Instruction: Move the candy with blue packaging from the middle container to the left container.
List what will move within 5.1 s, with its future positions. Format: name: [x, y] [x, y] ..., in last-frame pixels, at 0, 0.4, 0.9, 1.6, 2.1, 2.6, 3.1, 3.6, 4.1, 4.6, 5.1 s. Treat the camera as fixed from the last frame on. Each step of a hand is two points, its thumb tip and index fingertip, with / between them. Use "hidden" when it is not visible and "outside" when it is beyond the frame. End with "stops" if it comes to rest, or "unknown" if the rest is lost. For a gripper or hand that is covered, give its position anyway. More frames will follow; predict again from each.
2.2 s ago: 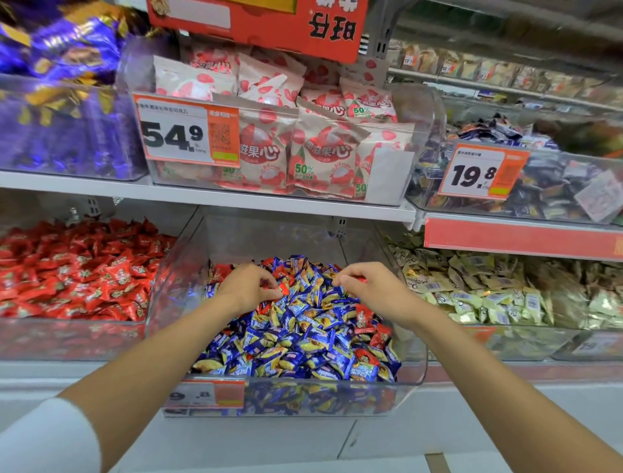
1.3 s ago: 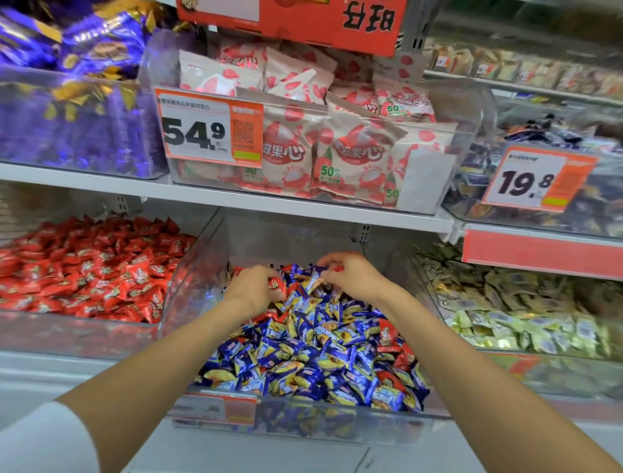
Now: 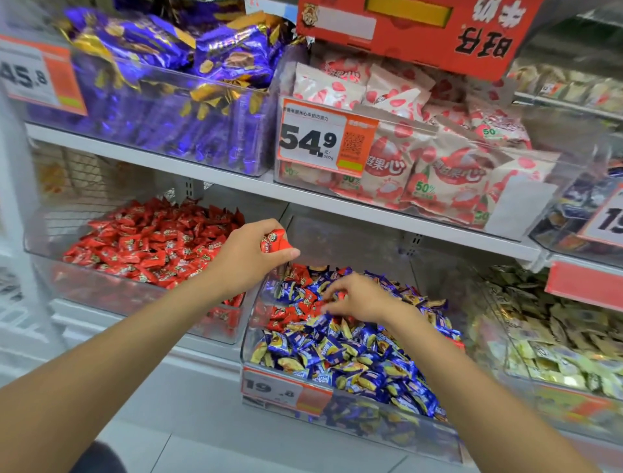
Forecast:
red wrapped candies: [275, 241] [290, 244] [333, 283] [321, 299] [318, 264] [145, 199] hidden hidden hidden hidden hidden
red wrapped candies: [339, 295] [383, 301] [448, 307] [426, 336] [396, 301] [186, 229] hidden hidden hidden hidden hidden
red wrapped candies: hidden hidden hidden hidden hidden hidden hidden [396, 317] [445, 302] [443, 302] [433, 334]
left hand: [299, 250]/[282, 251] [313, 254]/[314, 244] [346, 294]/[340, 292] [329, 309]/[313, 299] [333, 278]/[325, 267] [169, 208]/[151, 200] [280, 271]/[275, 239] [307, 283]/[306, 236] [393, 355]/[384, 337] [366, 346]/[367, 336] [392, 328]/[390, 315]
right hand: [317, 308]/[323, 304] [358, 299]/[367, 310] [424, 301]/[417, 298] [407, 348]/[419, 340] [372, 305]/[380, 304] [182, 220]/[196, 206] [267, 316]/[270, 288] [387, 327]/[388, 320] [434, 309]/[432, 303] [427, 307]/[424, 302] [407, 338]/[423, 335]

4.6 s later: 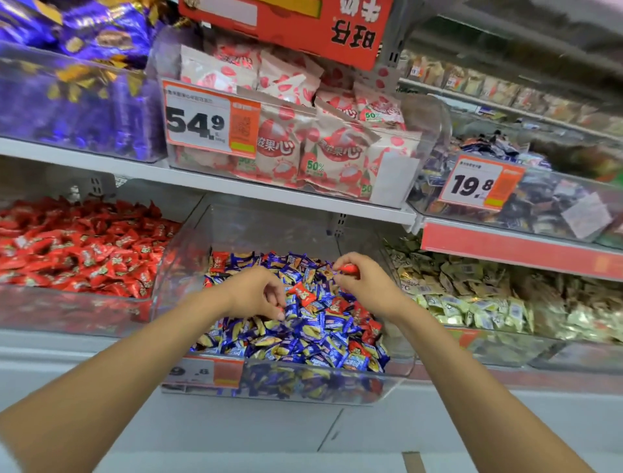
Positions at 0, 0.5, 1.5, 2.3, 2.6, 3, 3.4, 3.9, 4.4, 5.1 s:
red wrapped candies: [349, 269] [344, 299] [424, 304] [359, 311] [349, 299] [340, 292] [242, 262] hidden hidden hidden
red wrapped candies: hidden [298, 289] [332, 293] [255, 252] [242, 269] [251, 276] [152, 229] hidden hidden hidden
left hand: [284, 319]/[284, 309] [309, 299]/[308, 289] [348, 304]/[337, 305] [261, 253]/[271, 242] [260, 275]/[250, 273] [259, 272]/[253, 273] [161, 226]/[156, 231] [105, 216]/[110, 204] [191, 253]/[197, 224] [257, 272]/[268, 256]
right hand: [336, 275]/[332, 271] [322, 306]/[335, 302] [410, 273]/[403, 294] [351, 293]/[355, 306] [341, 284]/[332, 281] [333, 281]/[320, 271] [231, 252]/[221, 243] [177, 218]/[170, 207] [194, 311]/[199, 284] [328, 272]/[323, 273]

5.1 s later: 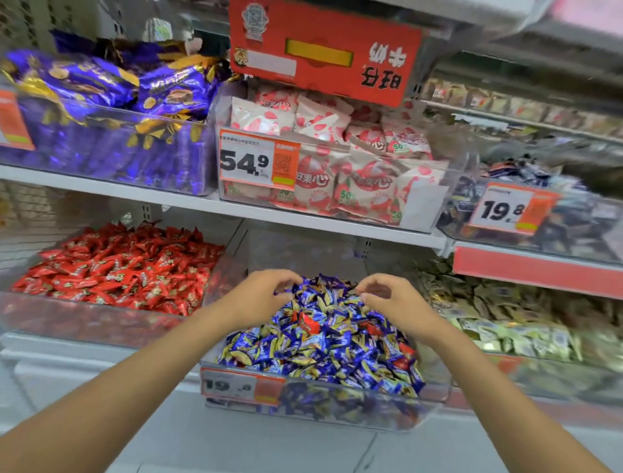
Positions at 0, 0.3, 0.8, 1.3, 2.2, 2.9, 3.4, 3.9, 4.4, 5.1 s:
red wrapped candies: [310, 324] [315, 324] [294, 295] [290, 284] [176, 235] [166, 253] hidden hidden hidden hidden
red wrapped candies: hidden [367, 323] [383, 303] [370, 306] [259, 290] [255, 266] hidden hidden hidden hidden
left hand: [292, 293]/[302, 278] [317, 327]/[304, 326] [294, 302]/[295, 303] [297, 296]/[296, 293] [201, 233]/[196, 246] [184, 257]/[182, 270] [168, 239]/[162, 227] [243, 267]/[246, 244] [249, 268]/[244, 244] [292, 307]/[295, 289]
right hand: [360, 294]/[355, 295] [359, 330]/[354, 312] [374, 305]/[366, 297] [362, 308]/[353, 295] [258, 291]/[255, 289] [240, 256]/[246, 266] [198, 249]/[198, 239] [274, 292]/[283, 271] [312, 327]/[304, 330] [370, 328]/[374, 296]

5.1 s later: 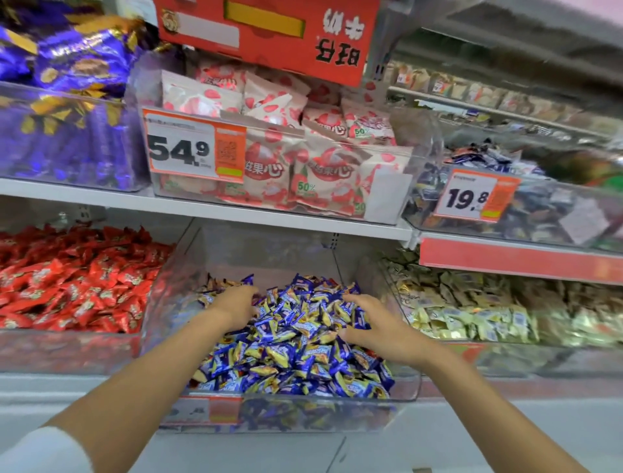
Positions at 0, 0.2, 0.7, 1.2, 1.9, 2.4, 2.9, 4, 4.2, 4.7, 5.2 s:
red wrapped candies: [255, 304] [257, 304] [207, 271] [201, 264] [193, 259] [225, 289] [217, 294] [227, 270] [241, 284] [269, 295] [244, 282]
red wrapped candies: hidden hidden hidden hidden hidden hidden hidden hidden [290, 297] [330, 301] [330, 306]
left hand: [255, 308]/[258, 289] [257, 313]/[248, 311] [221, 281]/[209, 271] [220, 273]/[209, 265] [210, 269]/[203, 259] [233, 298]/[236, 294] [231, 297]/[218, 295] [244, 270]/[249, 260] [255, 283]/[264, 290] [277, 301]/[267, 303] [262, 283]/[260, 280]
right hand: [336, 328]/[341, 292] [329, 333]/[337, 294] [308, 289]/[334, 286] [276, 285]/[276, 269] [218, 312]/[218, 295] [329, 304]/[311, 295] [306, 313]/[299, 311] [290, 302]/[293, 283] [285, 300]/[283, 299] [332, 289]/[319, 288] [292, 303]/[290, 301]

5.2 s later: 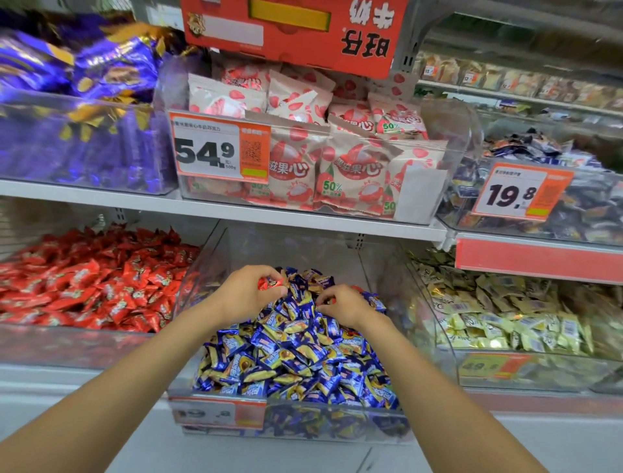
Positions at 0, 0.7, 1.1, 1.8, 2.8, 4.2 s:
red wrapped candies: [270, 284] [278, 285] [275, 286] [276, 286] [386, 329] [67, 274]
red wrapped candies: [357, 310] [358, 319] [346, 325] [357, 295] [471, 332] hidden
left hand: [287, 285]/[285, 282] [294, 287]/[296, 290] [293, 286]/[295, 286] [296, 286]/[297, 290] [405, 347]/[399, 340] [57, 286]/[66, 253]
right hand: [317, 305]/[315, 303] [344, 301]/[346, 303] [322, 305]/[321, 324] [358, 291]/[353, 299] [459, 297]/[456, 325] [116, 282]/[127, 250]

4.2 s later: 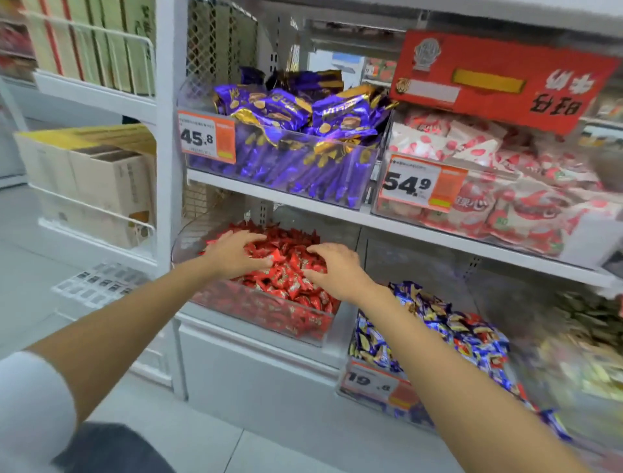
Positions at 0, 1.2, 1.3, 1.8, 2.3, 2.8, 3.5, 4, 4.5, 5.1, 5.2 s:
red wrapped candy: hidden hidden outside outside [615, 353] hidden hidden outside [550, 363] [471, 346] [477, 341]
red wrapped candies: hidden hidden hidden hidden hidden hidden [520, 422] [457, 327] [443, 312] [432, 297] [434, 293]
left hand: [277, 263]/[265, 240] outside outside [530, 377]/[534, 370] [435, 340]/[437, 332] [521, 435]/[520, 414] [520, 446]/[531, 436] [465, 339]/[461, 335] [454, 323]/[433, 322] [440, 309]/[422, 314] [441, 306]/[439, 306]
right hand: [304, 268]/[308, 245] outside outside [607, 380]/[601, 361] [592, 351]/[583, 338] [598, 380]/[587, 365] [595, 378]/[594, 370] [604, 361]/[607, 344] [480, 391]/[476, 370] [450, 344]/[452, 347] [454, 339]/[461, 349]

